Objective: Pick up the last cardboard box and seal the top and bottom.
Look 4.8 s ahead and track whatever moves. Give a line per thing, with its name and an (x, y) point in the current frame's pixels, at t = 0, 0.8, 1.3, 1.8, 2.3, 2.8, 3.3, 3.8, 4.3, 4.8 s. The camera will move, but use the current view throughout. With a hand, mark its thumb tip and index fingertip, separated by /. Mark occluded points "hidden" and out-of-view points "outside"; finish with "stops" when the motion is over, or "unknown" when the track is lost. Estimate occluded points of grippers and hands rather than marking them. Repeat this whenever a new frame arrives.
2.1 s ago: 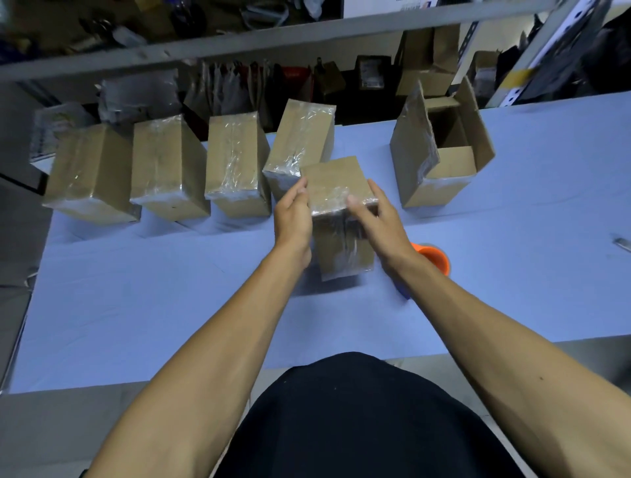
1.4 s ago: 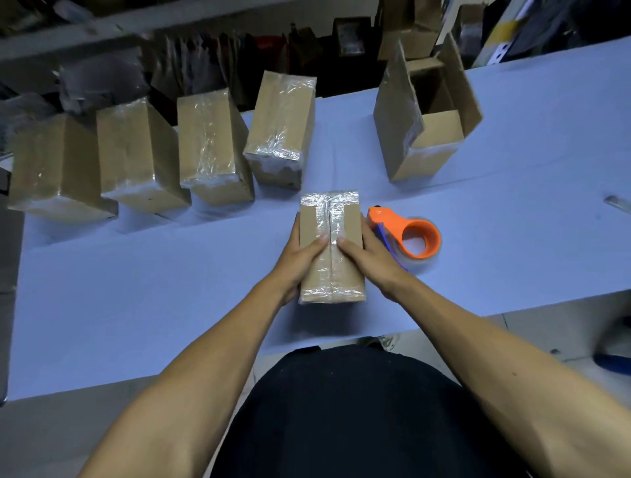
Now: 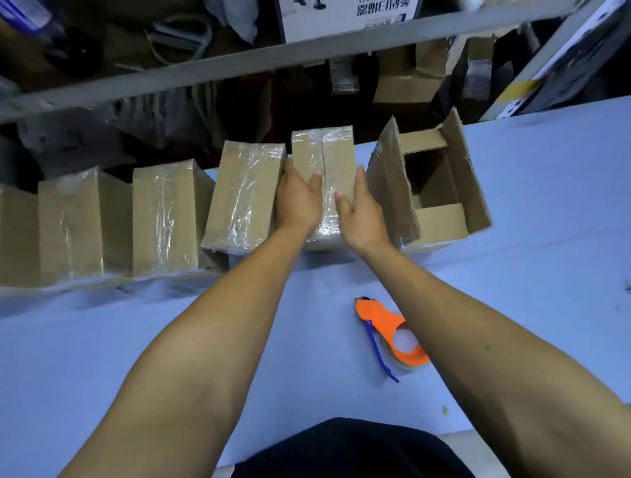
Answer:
taped brown cardboard box: (429, 187) (429, 187) (427, 208) (415, 207) (440, 196) (302, 308) (271, 365) (262, 358) (274, 355) (284, 364)
left hand: (315, 171)/(294, 158) (434, 218)/(425, 170) (414, 196)/(390, 174) (445, 210)/(420, 198) (470, 229)/(455, 208) (303, 365)/(288, 331) (272, 407)/(221, 353) (262, 389)/(230, 330) (268, 410)/(262, 346) (279, 406)/(271, 350)
right hand: (340, 193)/(362, 169) (482, 221)/(484, 182) (500, 201)/(486, 208) (455, 203)/(441, 199) (503, 227)/(473, 208) (313, 365)/(309, 338) (274, 397)/(290, 385) (273, 382)/(285, 342) (300, 386)/(287, 344) (374, 384)/(355, 338)

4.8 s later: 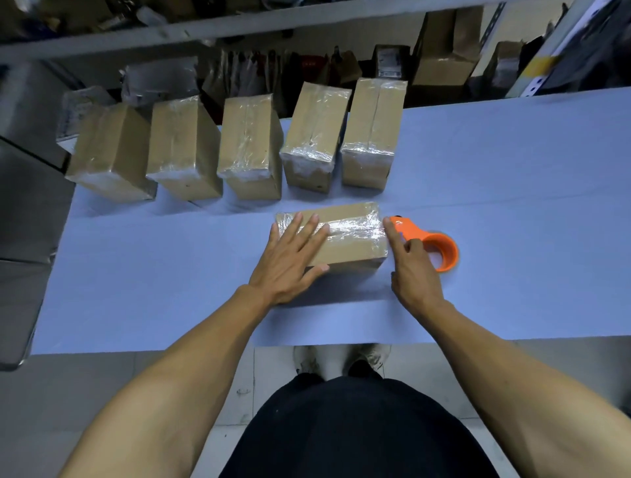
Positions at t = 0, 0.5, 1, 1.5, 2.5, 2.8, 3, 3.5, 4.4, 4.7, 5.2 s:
taped brown cardboard box: (330, 239) (331, 237) (328, 238) (331, 252) (331, 252) (331, 252) (331, 252) (331, 252) (331, 252) (335, 250) (339, 250)
orange and blue tape dispenser: (428, 246) (424, 239) (361, 157) (294, 209) (295, 207) (294, 204) (293, 209) (303, 220) (309, 218) (307, 213) (326, 218)
left hand: (325, 264)/(322, 224) (326, 261)/(328, 223) (303, 252)/(300, 217) (300, 247)/(303, 223) (271, 212)/(279, 209) (267, 214)/(268, 208) (264, 229)/(269, 217) (266, 225)/(268, 223) (263, 243)/(263, 230) (305, 244)/(295, 224) (303, 238)/(285, 213)
right hand: (401, 274)/(391, 219) (426, 263)/(430, 239) (359, 191)/(378, 143) (294, 230)/(302, 193) (304, 225)/(302, 195) (303, 219)/(300, 192) (300, 224)/(292, 192) (307, 234)/(301, 184) (309, 229)/(301, 184) (309, 224)/(300, 180) (331, 228)/(312, 194)

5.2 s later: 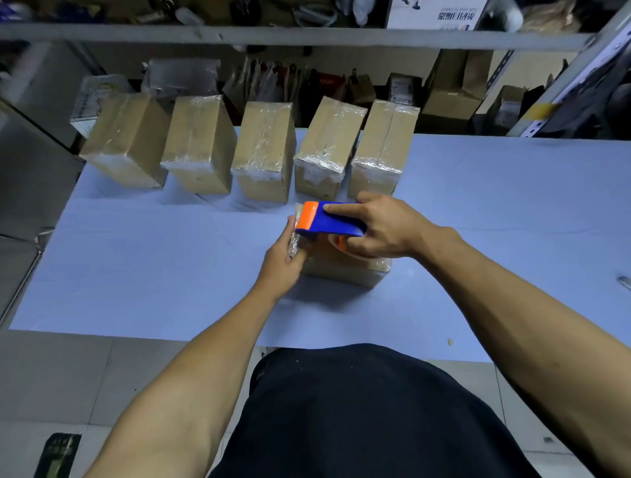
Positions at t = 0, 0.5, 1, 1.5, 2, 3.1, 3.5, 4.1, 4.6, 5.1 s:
taped brown cardboard box: (341, 256) (348, 255) (348, 255) (346, 256) (336, 259) (320, 245) stops
orange and blue tape dispenser: (335, 223) (364, 229) (367, 227) (369, 228) (352, 235) (369, 233) (365, 235) (367, 238) (374, 242) (397, 252)
left hand: (308, 240)/(294, 216) (322, 261)/(299, 211) (344, 265)/(330, 198) (338, 264)/(330, 203) (330, 274)/(316, 213) (308, 267)/(295, 206) (300, 270)/(296, 209) (334, 277)/(321, 214) (351, 277)/(338, 219) (352, 280)/(345, 217)
right hand: (339, 232)/(325, 199) (369, 240)/(350, 205) (368, 237)/(355, 202) (378, 241)/(360, 205) (355, 236)/(347, 212) (370, 241)/(353, 201) (369, 247)/(352, 205) (373, 250)/(356, 210) (377, 257)/(365, 214) (397, 265)/(387, 224)

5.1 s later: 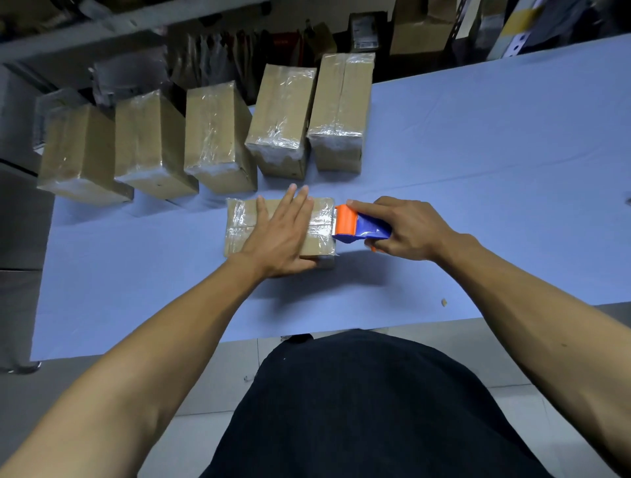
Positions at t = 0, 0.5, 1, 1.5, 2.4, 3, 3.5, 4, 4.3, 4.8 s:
taped brown cardboard box: (281, 233) (278, 229) (281, 230) (277, 230) (273, 241) (272, 252) (304, 278) (295, 280) stops
orange and blue tape dispenser: (366, 225) (374, 231) (373, 233) (366, 231) (385, 235) (358, 228) (343, 199) (326, 198) (319, 194) (345, 219)
left hand: (325, 262)/(307, 197) (331, 260)/(322, 198) (332, 261)/(323, 200) (334, 258)/(322, 198) (336, 258)/(321, 197) (314, 235)/(314, 195) (311, 223)/(282, 220) (292, 190)/(297, 194) (292, 189)/(298, 192) (259, 201)/(262, 204)
right hand: (369, 238)/(350, 197) (376, 246)/(362, 202) (366, 241)/(353, 209) (338, 221)/(337, 209) (337, 219)/(334, 205) (338, 235)/(346, 204) (334, 216)/(330, 165) (318, 214)/(315, 157) (313, 211)/(308, 154) (350, 235)/(335, 184)

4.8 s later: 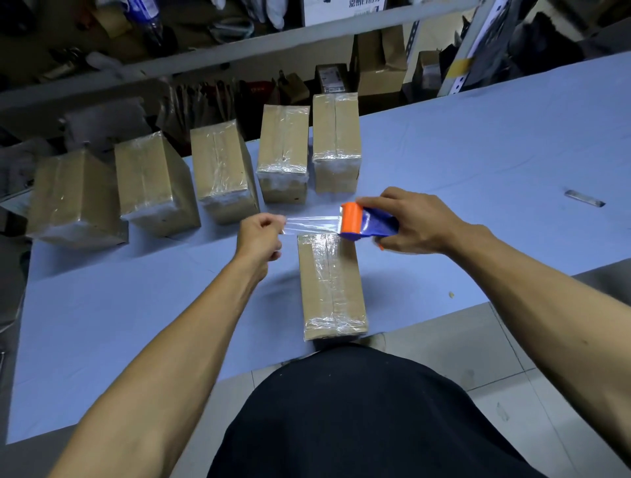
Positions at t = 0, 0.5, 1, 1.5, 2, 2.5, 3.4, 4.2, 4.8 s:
taped brown cardboard box: (331, 286) (331, 286) (333, 282) (337, 277) (346, 272) (357, 274) (347, 275) (294, 239) (268, 224)
orange and blue tape dispenser: (371, 223) (372, 221) (374, 223) (366, 219) (383, 220) (385, 217) (372, 226) (376, 235) (376, 235)
left hand: (284, 219)/(289, 221) (287, 229)/(291, 233) (302, 226)/(285, 236) (363, 257)/(326, 217) (363, 255)/(331, 216) (367, 256)/(334, 218) (316, 239)/(292, 234) (258, 198)/(259, 208) (265, 203)/(246, 191)
right hand: (377, 236)/(358, 194) (380, 232)/(362, 194) (380, 236)/(365, 199) (373, 233)/(358, 194) (390, 235)/(373, 197) (380, 230)/(366, 198) (369, 236)/(362, 224) (302, 183)/(311, 194) (272, 199)/(290, 189)

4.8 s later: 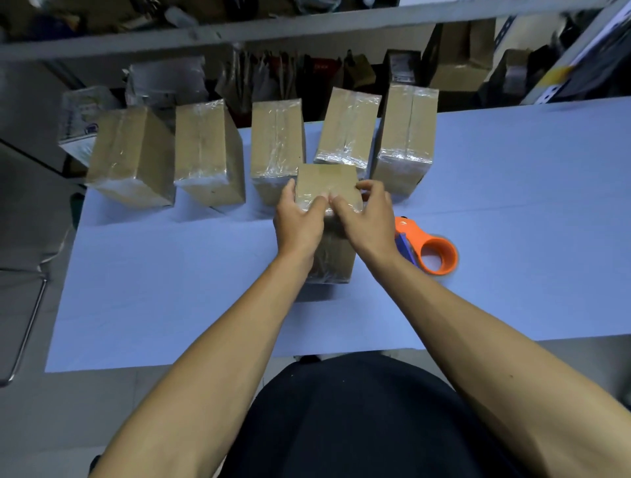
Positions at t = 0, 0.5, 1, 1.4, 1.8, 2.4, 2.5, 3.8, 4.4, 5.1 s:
taped brown cardboard box: (328, 223) (322, 227) (337, 273) (339, 256) (341, 248) (361, 250) (358, 252) stops
orange and blue tape dispenser: (426, 248) (426, 248) (426, 248) (426, 248) (426, 248) (426, 248) (431, 242) (388, 175) (381, 177) (415, 188)
left hand: (324, 198)/(304, 181) (296, 196)/(291, 185) (309, 237)/(313, 248) (292, 231)/(285, 234) (306, 252)/(296, 217) (363, 254)/(355, 214) (359, 256)/(349, 217) (354, 153)/(354, 165) (342, 163)/(348, 165) (293, 192)/(299, 197)
right hand: (332, 195)/(352, 186) (335, 204)/(351, 181) (329, 243)/(340, 220) (360, 235)/(393, 224) (370, 231)/(381, 211) (379, 220)/(386, 203) (402, 227)/(410, 219) (384, 204)/(397, 169) (379, 201)/(386, 151) (418, 204)/(408, 162)

